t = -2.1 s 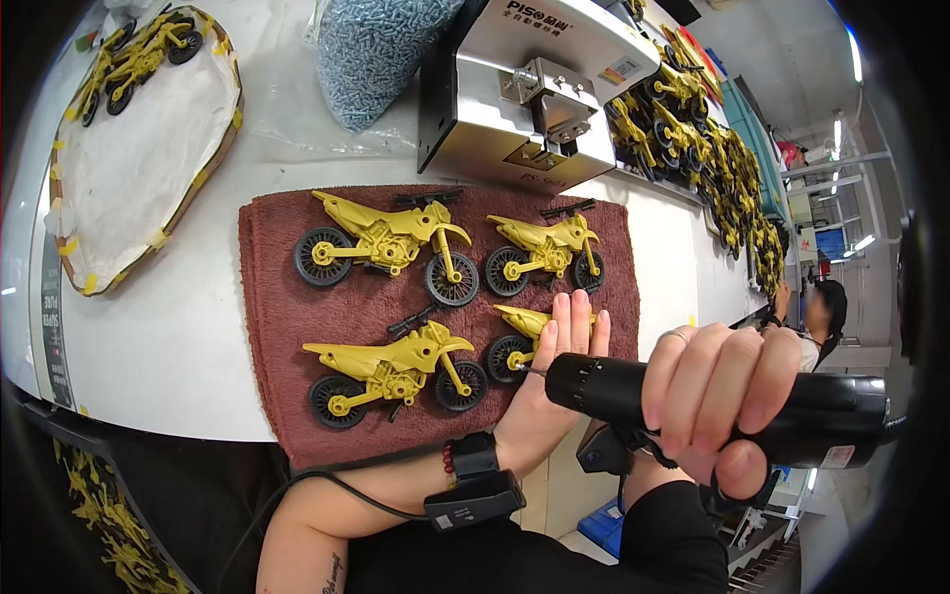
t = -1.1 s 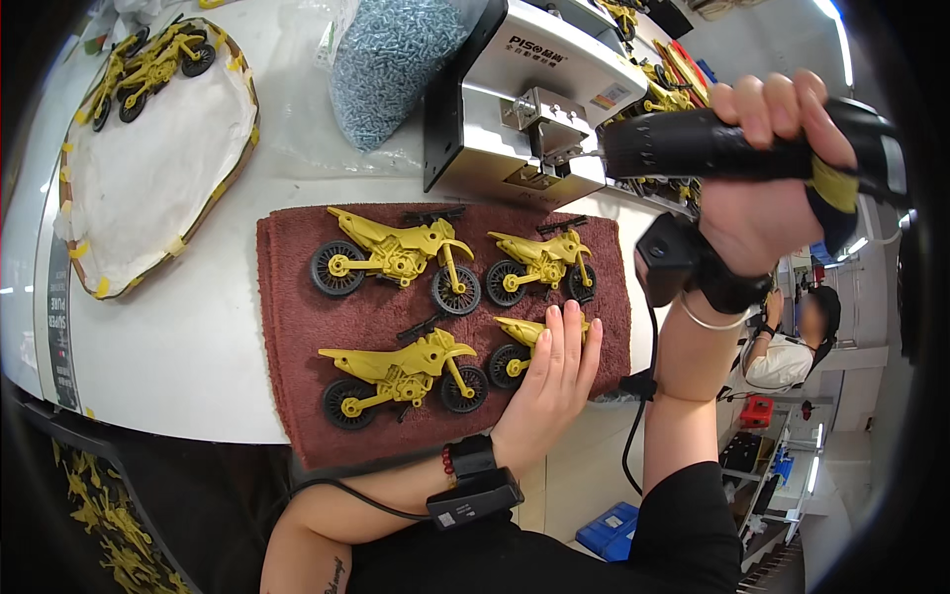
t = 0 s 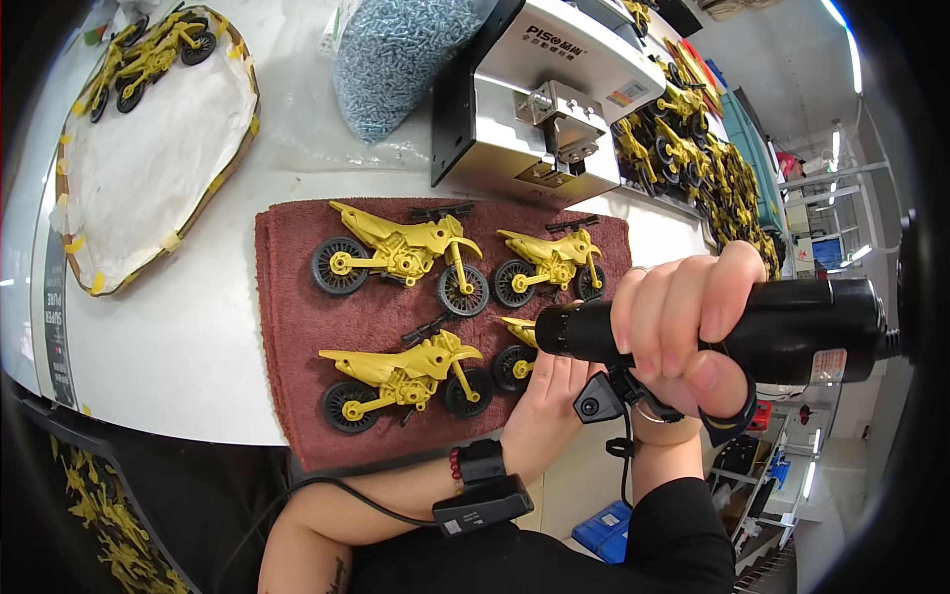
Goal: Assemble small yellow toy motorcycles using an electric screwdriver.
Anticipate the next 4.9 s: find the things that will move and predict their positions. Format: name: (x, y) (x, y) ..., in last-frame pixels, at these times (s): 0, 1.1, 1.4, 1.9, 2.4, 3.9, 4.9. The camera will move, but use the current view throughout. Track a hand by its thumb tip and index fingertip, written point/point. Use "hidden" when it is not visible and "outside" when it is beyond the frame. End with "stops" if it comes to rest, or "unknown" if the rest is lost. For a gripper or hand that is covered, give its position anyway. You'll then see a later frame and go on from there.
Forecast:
black electric screwdriver: (705, 331) (662, 477) (614, 493) (696, 466) (754, 137) (617, 410) (666, 440)
left hand: (584, 392)/(594, 345) (470, 451)/(474, 361) (469, 438)/(480, 358) (450, 420)/(485, 354) (428, 415)/(480, 356) unknown
right hand: (696, 374)/(725, 317) (686, 558)/(746, 481) (585, 576)/(654, 516) (711, 552)/(772, 497) (791, 99)/(793, 108) (614, 465)/(684, 390) (783, 465)/(799, 401)

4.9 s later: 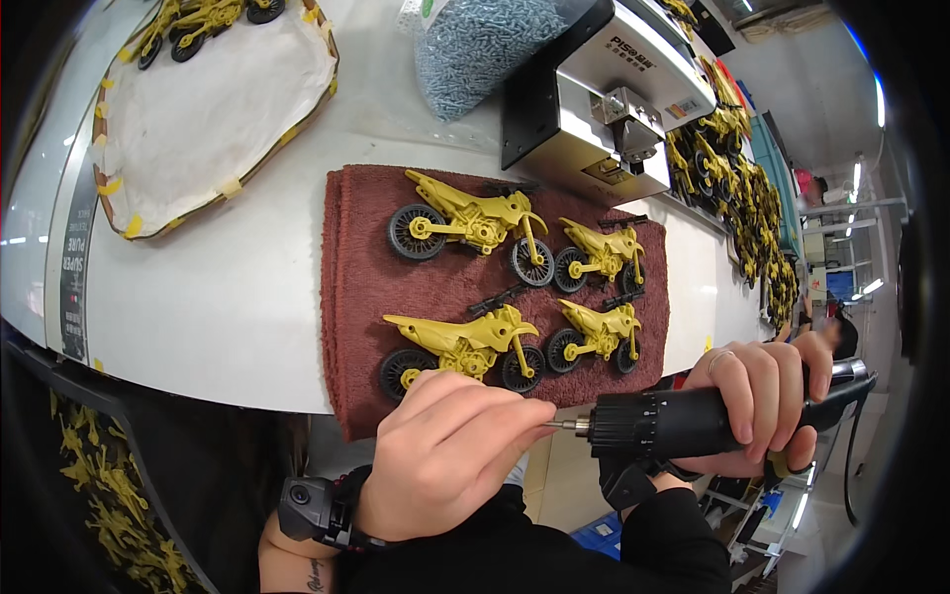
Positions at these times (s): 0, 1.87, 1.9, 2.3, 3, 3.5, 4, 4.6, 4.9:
black electric screwdriver: (712, 419) (727, 364) (727, 366) (701, 377) (740, 390) (753, 353) (809, 174) (768, 388) (736, 420)
left hand: (535, 432)/(542, 404) (539, 435)/(529, 373) (538, 433)/(528, 377) (530, 424)/(519, 369) (538, 406)/(520, 374) (527, 400)/(525, 350) (483, 378)/(492, 328) stops
right hand: (813, 439)/(823, 386) (789, 432)/(820, 331) (786, 433)/(818, 331) (701, 462)/(759, 364) (698, 491)/(801, 401) (749, 474)/(816, 381) (862, 152)/(855, 145) (809, 434)/(829, 378) (747, 486)/(781, 428)

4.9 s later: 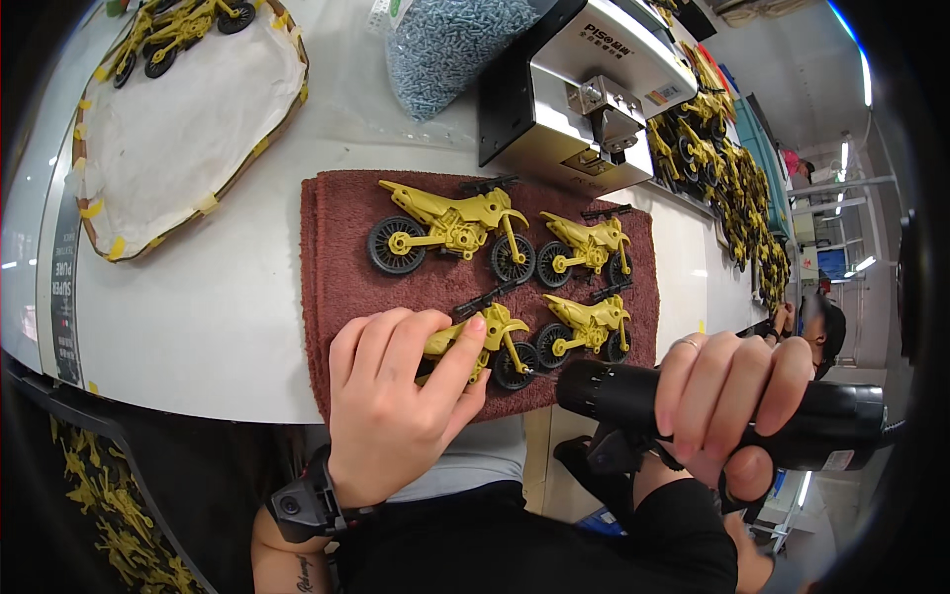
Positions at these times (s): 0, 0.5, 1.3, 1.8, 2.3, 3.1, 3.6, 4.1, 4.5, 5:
black electric screwdriver: (720, 410) (718, 386) (717, 317) (594, 196) (684, 309) (740, 418) (788, 291) (786, 128) (777, 125) (649, 490)
left hand: (464, 377)/(471, 331) (458, 372)/(469, 322) (566, 443)/(552, 341) (600, 419)/(546, 314) (599, 429)/(593, 360) (639, 453)/(662, 396) unknown
right hand: (735, 477)/(769, 416) (693, 458)/(736, 412) (732, 345)/(707, 282) (770, 541)/(735, 457) unknown

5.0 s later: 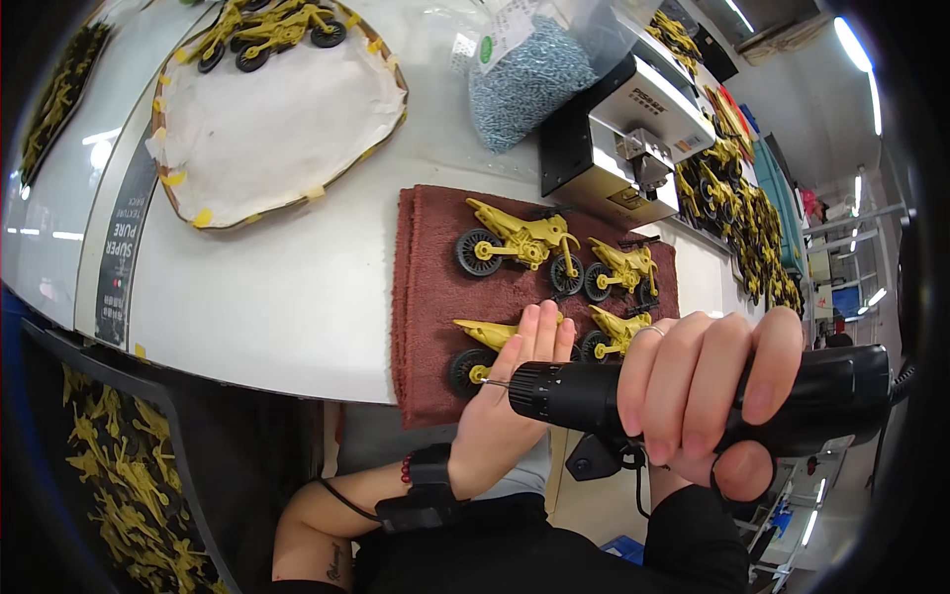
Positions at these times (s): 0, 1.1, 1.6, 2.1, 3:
black electric screwdriver: (698, 398) (795, 217) (766, 225) (700, 291) (802, 273)
left hand: (550, 372)/(558, 320) (543, 370)/(556, 327) (538, 368)/(551, 327) (546, 393)/(555, 353) (569, 329)/(592, 221)
right hand: (729, 482)/(767, 400) (849, 212)/(846, 198) (820, 217)/(811, 192) (700, 337)/(717, 268) (854, 269)/(851, 221)

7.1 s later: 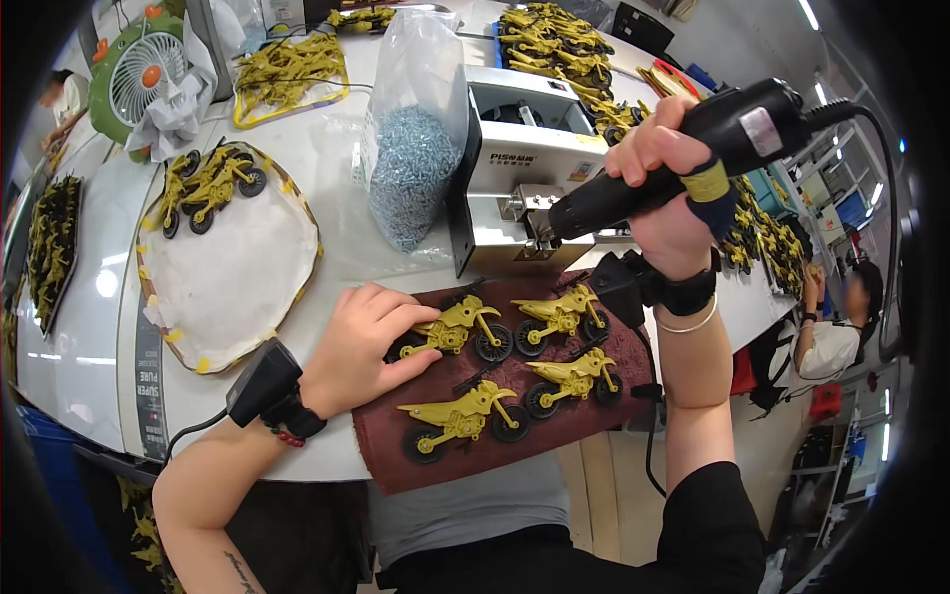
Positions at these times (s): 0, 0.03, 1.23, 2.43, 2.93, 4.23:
black electric screwdriver: (675, 163) (671, 164) (598, 287) (568, 245) (615, 236) (606, 302)
left hand: (431, 355)/(432, 318) (431, 356)/(433, 318) (446, 359)/(465, 322) (436, 359)/(448, 324) stops
right hand: (673, 140)/(672, 130) (666, 142)/(665, 134) (573, 307)/(597, 263) (533, 257)/(555, 221) (664, 217)/(651, 213) (579, 325)/(600, 277)

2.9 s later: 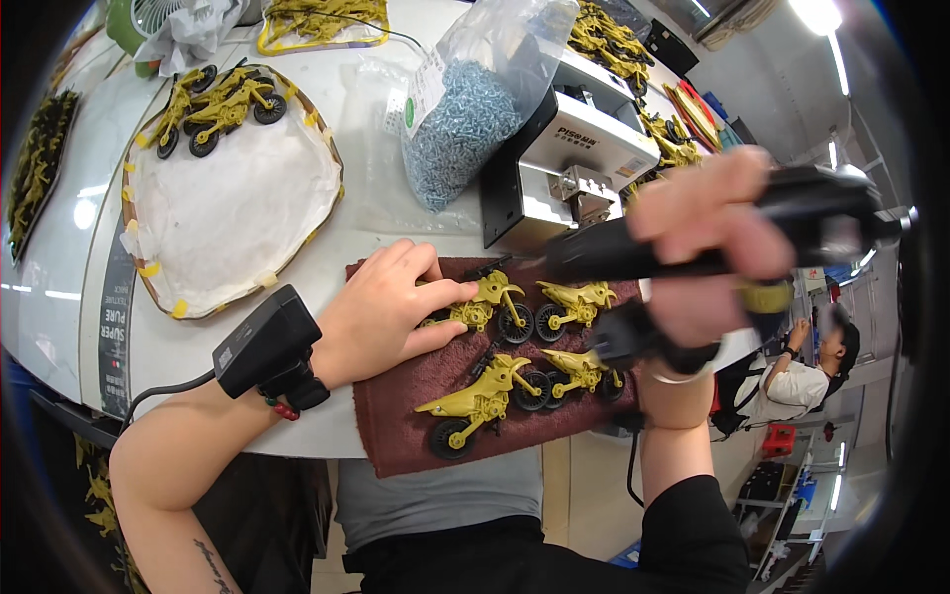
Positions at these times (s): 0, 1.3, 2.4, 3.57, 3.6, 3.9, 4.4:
black electric screwdriver: (705, 233) (676, 295) (638, 288) (728, 207) (727, 212) (638, 228) (558, 178)
left hand: (451, 328)/(471, 293) (450, 327)/(473, 292) (517, 423)/(519, 338) unknown
right hand: (756, 227)/(737, 221) (653, 313)/(668, 270) (608, 311)/(631, 252) (740, 179)/(746, 182) (743, 186)/(746, 186) (649, 211)/(654, 184) (482, 199)/(493, 171)

